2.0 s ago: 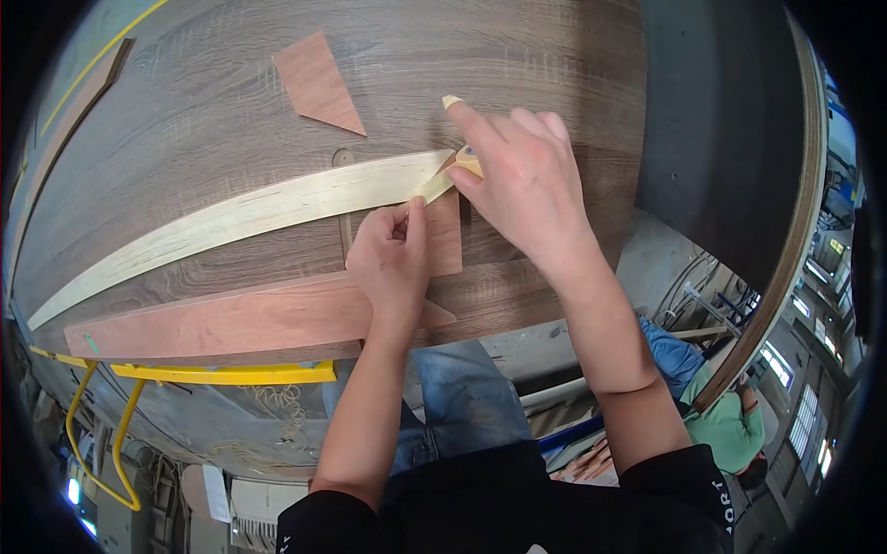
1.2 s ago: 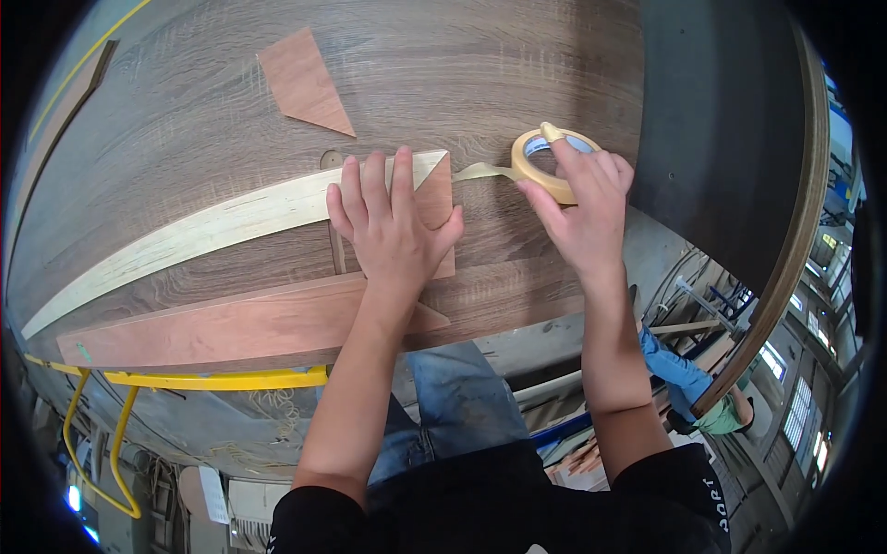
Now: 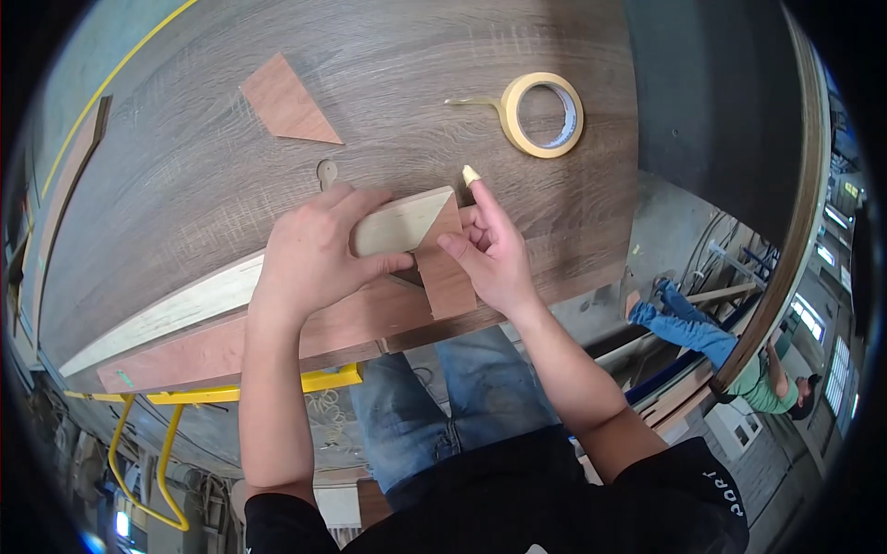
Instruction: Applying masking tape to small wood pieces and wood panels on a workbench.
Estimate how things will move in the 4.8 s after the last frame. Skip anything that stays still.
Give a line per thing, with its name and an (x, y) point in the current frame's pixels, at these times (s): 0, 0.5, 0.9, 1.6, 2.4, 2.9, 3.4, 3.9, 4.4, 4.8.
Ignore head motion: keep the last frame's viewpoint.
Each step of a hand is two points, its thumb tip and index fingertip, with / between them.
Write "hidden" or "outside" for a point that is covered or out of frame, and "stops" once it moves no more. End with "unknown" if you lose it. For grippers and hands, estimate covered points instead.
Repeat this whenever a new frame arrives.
roll of masking tape: (542, 115) (542, 115) (542, 115) (542, 115) (542, 115) (542, 115) (506, 174) (433, 359) (438, 326) (442, 312)
long pale plywood strip: (236, 287) (249, 326) (248, 335) (252, 350) (235, 348) (238, 346) (223, 353) (231, 348) (249, 341) (250, 336)
short reddish mitered wood piece: (446, 269) (446, 317) (441, 330) (432, 348) (397, 349) (393, 345) (378, 365) (378, 365) (377, 351) (382, 347)
left hand: (387, 246)/(377, 196) (426, 290)/(411, 261) (422, 313)/(407, 280) (405, 335)/(401, 293) (385, 336)/(367, 296) (405, 333)/(366, 293) (343, 345)/(326, 335) (390, 355)/(385, 339) (404, 328)/(351, 321) (406, 321)/(354, 319)
right hand: (442, 241)/(471, 177) (438, 298)/(459, 227) (434, 307)/(453, 237) (425, 325)/(454, 258) (396, 309)/(420, 244) (416, 280)/(440, 216) (526, 233)/(540, 175) (471, 371)/(421, 340) (457, 335)/(411, 304) (460, 320)/(412, 290)

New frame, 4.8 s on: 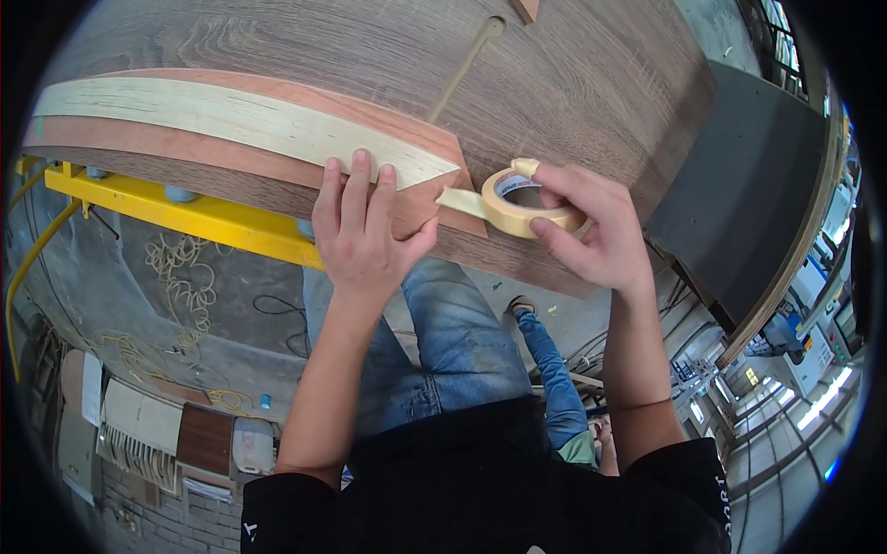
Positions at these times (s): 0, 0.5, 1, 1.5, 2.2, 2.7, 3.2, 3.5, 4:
roll of masking tape: (534, 202) (491, 182) (465, 182) (466, 159) (482, 145) (522, 150) stops
long pale plywood strip: (238, 115) (245, 113) (253, 114) (256, 114) (255, 115) (266, 121) (266, 122) (266, 121) (257, 120)
short reddish mitered wood piece: (416, 212) (409, 218) (410, 219) (417, 214) (420, 212) (431, 208) (432, 203) (437, 200) (423, 209)
left hand: (422, 213)/(388, 169) (425, 212)/(383, 171) (429, 212)/(391, 186) (429, 213)/(402, 188) (427, 209)/(416, 182) (426, 211)/(415, 186) (428, 212)/(415, 190) (425, 209)/(424, 184) (420, 215)/(410, 184)
right hand: (542, 221)/(529, 161) (494, 205)/(463, 132) (457, 205)/(410, 133) (449, 207)/(401, 147) (443, 210)/(408, 154) (472, 186)/(474, 152) (464, 181)/(467, 136) stops

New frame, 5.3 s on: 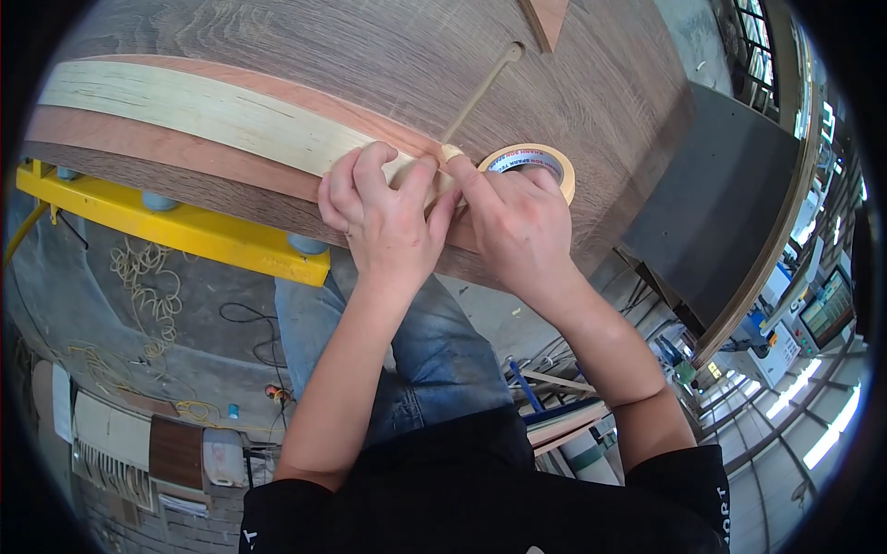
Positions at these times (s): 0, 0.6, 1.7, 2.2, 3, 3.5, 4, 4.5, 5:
roll of masking tape: (527, 172) (514, 178) (565, 201) (562, 202) (565, 209) (500, 247) (515, 245) (512, 227) (521, 230)
long pale plywood strip: (252, 120) (249, 124) (256, 125) (239, 118) (229, 116) (229, 116) (229, 116) (243, 117) (225, 113)
short reddish mitered wood piece: hidden hidden (475, 225) (471, 251) (490, 247) (490, 247) (490, 247) (501, 247) (475, 253)
left hand: (446, 194)/(432, 170) (445, 194)/(432, 169) (441, 187)/(417, 174) (423, 192)/(410, 167) (395, 232)/(351, 202) (429, 244)/(414, 222) (411, 195)/(403, 197) (400, 178)/(387, 156) (404, 193)/(407, 169)
right hand: (466, 205)/(455, 161) (466, 211)/(453, 156) (526, 197)/(538, 177) (521, 198)/(539, 177) (525, 213)/(573, 186) (488, 290)/(510, 232) (491, 262)/(505, 199) (475, 230)/(490, 187) (470, 214)/(480, 179)

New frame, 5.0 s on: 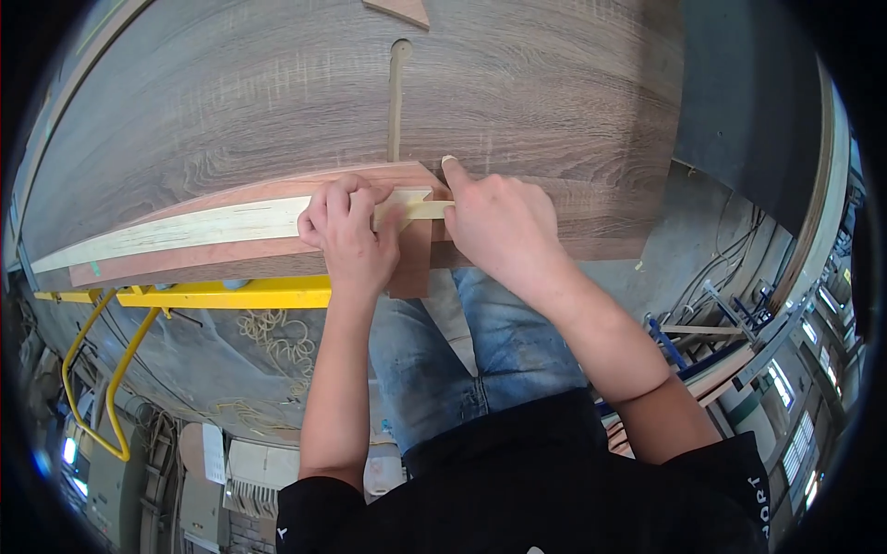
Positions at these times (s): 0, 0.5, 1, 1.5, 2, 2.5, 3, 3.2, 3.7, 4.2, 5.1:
roll of masking tape: (513, 200) (527, 199) (536, 202) (468, 236) (344, 363) (286, 353) (293, 382) (278, 401) (256, 503) (413, 120) (553, 113)
long pale plywood strip: (233, 222) (234, 222) (229, 224) (188, 278) (116, 387) (108, 414) (115, 451) (124, 462) (131, 500) (86, 481) (55, 396)
short reddish mitered wood piece: (413, 255) (413, 256) (409, 258) (417, 369) outside outside outside outside outside hidden outside
left hand: (397, 211)/(384, 192) (408, 205)/(382, 186) (386, 241)/(377, 180) (340, 302)/(335, 239) (352, 494)/(286, 429) (342, 526)/(295, 458) (361, 546)/(358, 512) (356, 551)/(358, 531) outside outside (354, 437)/(318, 331)
right hand: (455, 207)/(457, 168) (461, 209)/(455, 165) (466, 205)/(461, 160) (465, 261)/(445, 193) (462, 417)/(408, 343) (294, 392)/(315, 350) (302, 423)/(315, 379) (306, 429)/(308, 389) (307, 532)/(299, 481) (416, 132)/(417, 139) (413, 386)/(476, 196)

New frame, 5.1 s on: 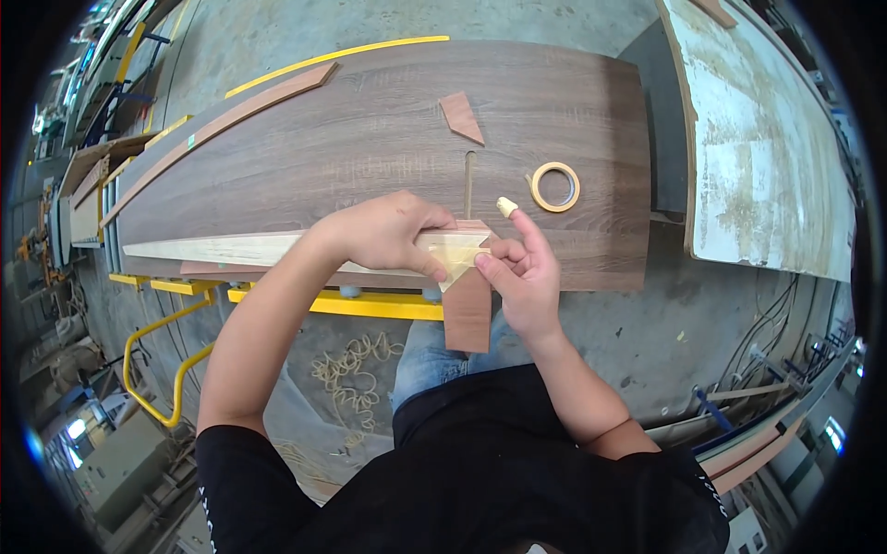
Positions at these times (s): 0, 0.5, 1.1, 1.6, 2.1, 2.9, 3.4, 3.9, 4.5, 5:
long pale plywood strip: (270, 249) (277, 262) (269, 275) (257, 276) (244, 297) (238, 362) (238, 376) (249, 381) (267, 398) (266, 404)
short reddish mitered wood piece: (468, 305) (472, 316) (468, 321) (469, 318) (464, 338) (478, 405) (488, 407) (531, 403) (551, 428) (551, 432)
left hand: (448, 281)/(442, 243) (448, 296)/(445, 244) (428, 299)/(447, 248) (377, 286)/(384, 239) (361, 305)/(365, 258) (327, 363)/(319, 325) (332, 363)/(325, 322) (351, 357)/(350, 315) (380, 375)/(391, 340) (381, 382)/(390, 342)
right hand: (474, 262)/(498, 208) (468, 253)/(490, 207) (464, 262)/(488, 206) (461, 273)/(482, 217) (478, 324)/(505, 252) (486, 383)/(522, 294) (495, 388)/(542, 295) (534, 385)/(595, 289) (538, 416)/(548, 330) (530, 419)/(548, 339)

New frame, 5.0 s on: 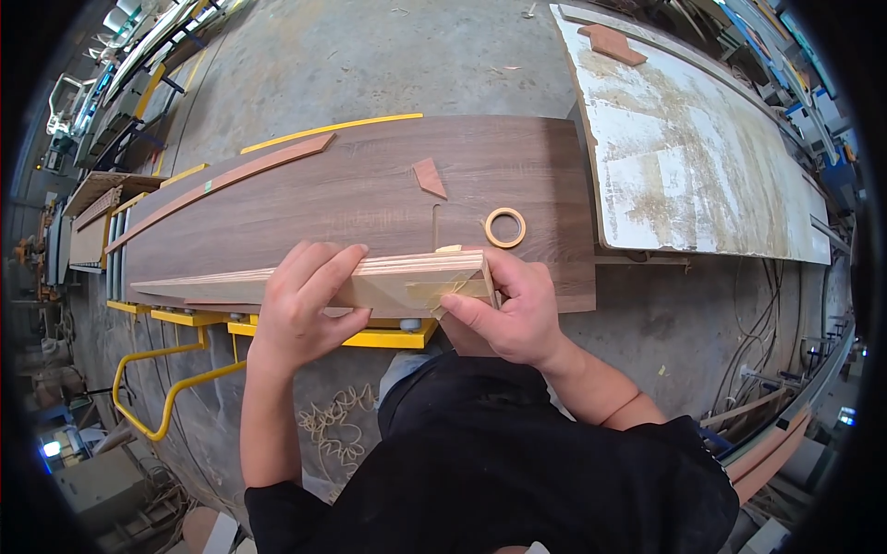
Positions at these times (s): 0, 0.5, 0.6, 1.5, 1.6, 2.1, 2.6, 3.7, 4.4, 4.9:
long pale plywood strip: (284, 284) (287, 283) (286, 285) (290, 279) (290, 279) (302, 274) (299, 269) (279, 282) (294, 280) (313, 267)
short reddish mitered wood piece: (468, 330) (469, 328) (469, 330) (476, 322) (479, 322) (475, 319) (466, 311) (436, 332) (435, 342) (439, 302)
left hand: (355, 303)/(361, 249) (359, 302)/(370, 242) (358, 302)/(368, 242) (369, 295)/(385, 239) (376, 296)/(389, 240) (457, 290)/(427, 246) (451, 283)/(419, 244) (444, 313)/(401, 252) (440, 336)/(391, 273) (449, 288)/(429, 257)
right hand: (443, 301)/(451, 254) (446, 297)/(454, 251) (445, 296)/(452, 247) (447, 280)/(469, 278) (450, 277)/(469, 276) (452, 265)/(466, 272) (463, 273)/(460, 254) (421, 294)/(423, 267) (495, 248)/(498, 235) (503, 258)/(503, 255)

